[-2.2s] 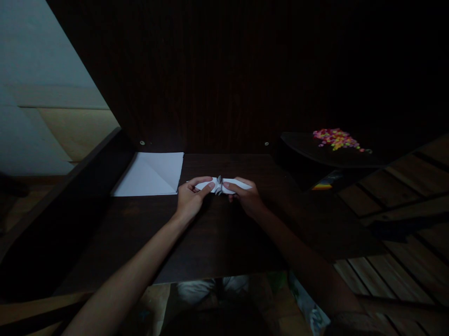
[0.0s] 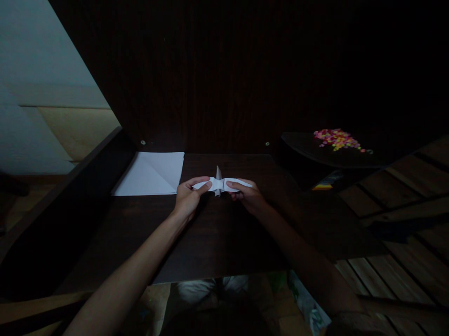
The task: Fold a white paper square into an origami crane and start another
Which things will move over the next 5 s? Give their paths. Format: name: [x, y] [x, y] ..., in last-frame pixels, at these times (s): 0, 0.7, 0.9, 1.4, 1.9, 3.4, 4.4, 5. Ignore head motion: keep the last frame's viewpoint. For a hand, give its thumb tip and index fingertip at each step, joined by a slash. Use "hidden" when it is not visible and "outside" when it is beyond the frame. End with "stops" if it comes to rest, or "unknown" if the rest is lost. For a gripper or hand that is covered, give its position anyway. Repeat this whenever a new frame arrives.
left hand: [215, 183]/[209, 178] [212, 181]/[208, 177] [213, 181]/[210, 177] [218, 183]/[211, 177] [213, 180]/[210, 178] [216, 181]/[212, 178] [197, 173]/[189, 168] [213, 179]/[209, 177]

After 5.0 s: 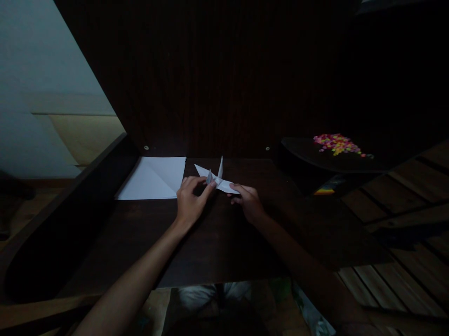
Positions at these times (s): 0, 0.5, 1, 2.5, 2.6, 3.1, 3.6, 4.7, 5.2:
white origami crane: [217, 181] [218, 188] [221, 192] [222, 198] [219, 203] [218, 213] [215, 220] [212, 206] [211, 205]
left hand: [214, 184]/[210, 181] [209, 182]/[208, 186] [213, 185]/[212, 189] [223, 196]/[221, 192] [225, 198]/[224, 195] [229, 209]/[226, 211] [228, 214]/[222, 215] [221, 197]/[219, 197] [222, 197]/[220, 198]
right hand: [229, 185]/[227, 188] [237, 180]/[233, 180] [231, 187]/[232, 189] [229, 189]/[230, 195] [226, 193]/[227, 196] [229, 201]/[224, 198] [228, 208]/[219, 196] [229, 200]/[223, 198] [229, 197]/[225, 195]

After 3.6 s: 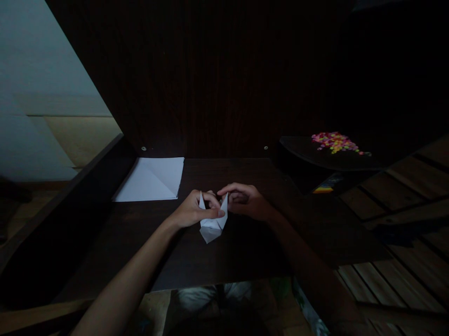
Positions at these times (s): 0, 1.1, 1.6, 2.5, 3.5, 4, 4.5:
white origami crane: [213, 220] [210, 207] [210, 206] [212, 206] [210, 206] [211, 205] [223, 202]
left hand: [226, 214]/[221, 215] [220, 197]/[217, 198] [221, 198]/[218, 198] [223, 198]/[225, 194] [220, 195]/[219, 195] [220, 195]/[220, 195] [223, 202]/[223, 194]
right hand: [226, 208]/[218, 196] [228, 200]/[222, 198] [228, 197]/[223, 195] [226, 200]/[225, 197] [226, 198]/[226, 200] [224, 196]/[222, 195] [232, 187]/[233, 192]

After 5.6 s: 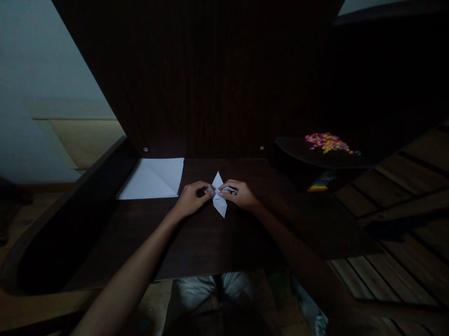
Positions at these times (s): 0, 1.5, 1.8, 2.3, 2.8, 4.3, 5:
left hand: [214, 193]/[215, 191] [216, 195]/[215, 194] [215, 193]/[214, 194] [214, 195]/[213, 194] [213, 197]/[212, 194] [200, 189]/[206, 186] [213, 193]/[213, 194]
right hand: [220, 194]/[219, 192] [224, 193]/[224, 193] [223, 196]/[224, 195] [224, 193]/[227, 196] [225, 196]/[226, 196] [225, 192]/[227, 194] [228, 187]/[225, 188]

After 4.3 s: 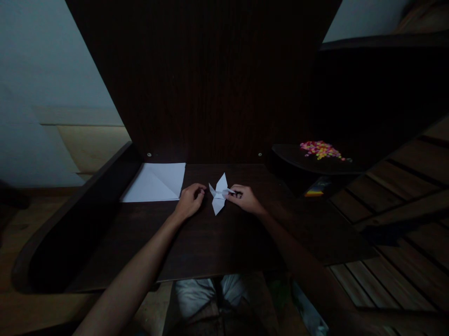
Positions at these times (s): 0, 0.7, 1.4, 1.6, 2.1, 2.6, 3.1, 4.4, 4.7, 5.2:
white origami crane: [220, 193] [220, 189] [245, 166] [250, 166] [253, 167] stops
left hand: [201, 193]/[206, 191] [213, 196]/[213, 198] [209, 188]/[210, 195] [209, 190]/[210, 195] [208, 192]/[211, 196] [204, 191]/[207, 193] [187, 187]/[179, 184] [182, 185]/[174, 183] [180, 183]/[174, 183] [172, 180]/[170, 182]
right hand: [225, 196]/[227, 198] [228, 191]/[225, 192] [249, 169]/[248, 171] [253, 168]/[252, 169] [258, 170]/[258, 170] [260, 173]/[261, 172] [243, 186]/[249, 194] [219, 200]/[226, 206] stops

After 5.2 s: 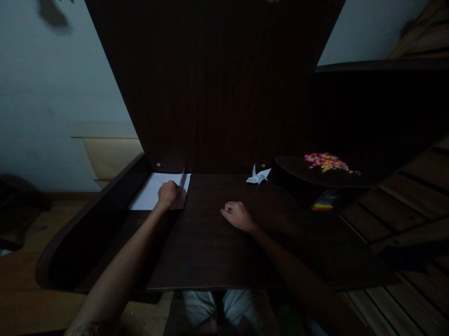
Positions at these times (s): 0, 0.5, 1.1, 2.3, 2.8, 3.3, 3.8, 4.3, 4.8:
white square paper sheet: [163, 189] [162, 188] [192, 174] [221, 205] [223, 213] [223, 218] [224, 212] stops
left hand: [178, 188]/[176, 190] [179, 185]/[176, 188] [178, 164]/[177, 170] [194, 199]/[201, 197] [197, 216]/[215, 201] [218, 235]/[224, 208] [220, 221]/[224, 206] [226, 234]/[224, 205] [222, 219]/[217, 198]
right hand: [222, 210]/[229, 216] [222, 211]/[229, 216] [226, 198]/[226, 203] [245, 195]/[244, 192] [253, 199]/[244, 193] [223, 220]/[219, 206] [224, 220]/[222, 205] [224, 215]/[223, 203] [224, 216]/[222, 201]

